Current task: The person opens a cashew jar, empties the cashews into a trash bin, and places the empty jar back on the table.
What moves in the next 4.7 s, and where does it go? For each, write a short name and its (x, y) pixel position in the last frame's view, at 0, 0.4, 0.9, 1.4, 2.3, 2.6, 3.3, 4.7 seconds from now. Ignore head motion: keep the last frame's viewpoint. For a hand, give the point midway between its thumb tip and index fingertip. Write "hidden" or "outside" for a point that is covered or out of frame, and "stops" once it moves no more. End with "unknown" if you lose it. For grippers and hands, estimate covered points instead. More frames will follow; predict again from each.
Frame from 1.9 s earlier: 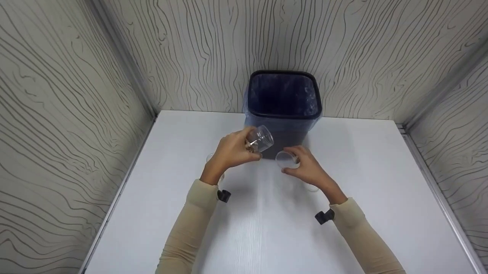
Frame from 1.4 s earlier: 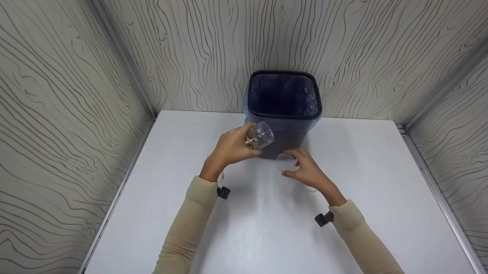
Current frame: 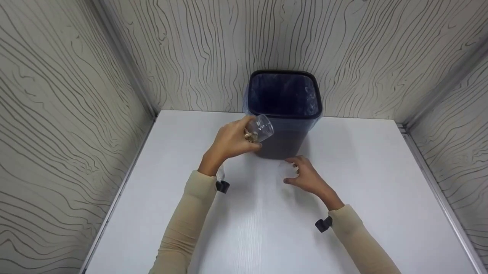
clear plastic cashew jar: (255, 131) (255, 130) (256, 127) (256, 126) (254, 122) (254, 121) (252, 119) (252, 112)
clear round jar lid: (287, 170) (287, 173) (287, 179) stops
left hand: (264, 139) (264, 138) (265, 135) (265, 135) (263, 132) (263, 131) (262, 128) (261, 122)
right hand: (291, 177) (291, 179) (291, 184) (291, 187) (292, 189) (291, 189) (290, 188) (291, 166)

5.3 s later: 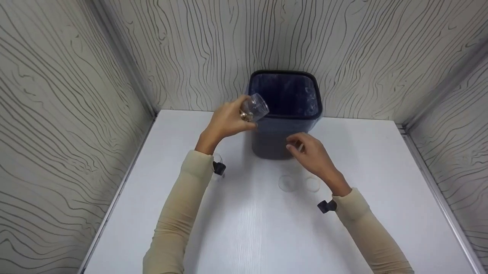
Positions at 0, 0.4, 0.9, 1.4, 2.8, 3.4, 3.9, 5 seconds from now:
clear plastic cashew jar: (251, 110) (251, 109) (251, 106) (252, 104) (254, 100) (255, 98) stops
left hand: (260, 119) (259, 118) (259, 115) (260, 115) (262, 111) (262, 109) stops
right hand: (293, 151) (296, 141) (302, 129) (309, 118) (317, 98) (314, 96) unknown

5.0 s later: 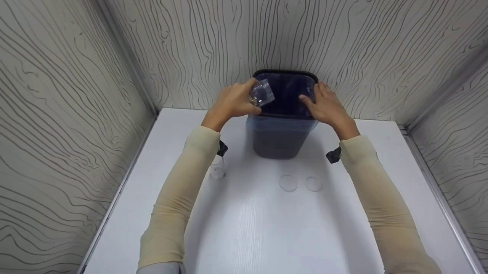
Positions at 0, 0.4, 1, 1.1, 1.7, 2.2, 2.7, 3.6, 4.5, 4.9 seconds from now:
left hand: (264, 105) (265, 104) (266, 102) (266, 102) (266, 101) (265, 100) (264, 100) (262, 96) stops

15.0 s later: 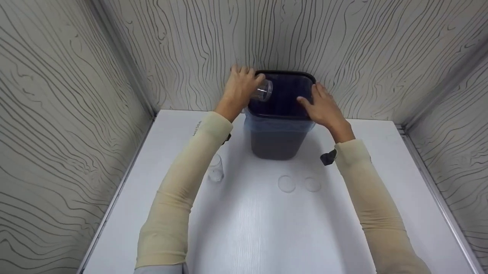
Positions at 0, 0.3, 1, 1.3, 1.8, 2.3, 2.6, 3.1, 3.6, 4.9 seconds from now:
clear plastic cashew jar: (258, 89) (258, 89) (254, 88) (253, 89) (251, 89) (251, 89) (250, 90) (249, 91) (247, 94) (242, 99)
left hand: (258, 93) (258, 92) (258, 95) (257, 95) (255, 95) (254, 94) (254, 96) (254, 97) (252, 101) (250, 107)

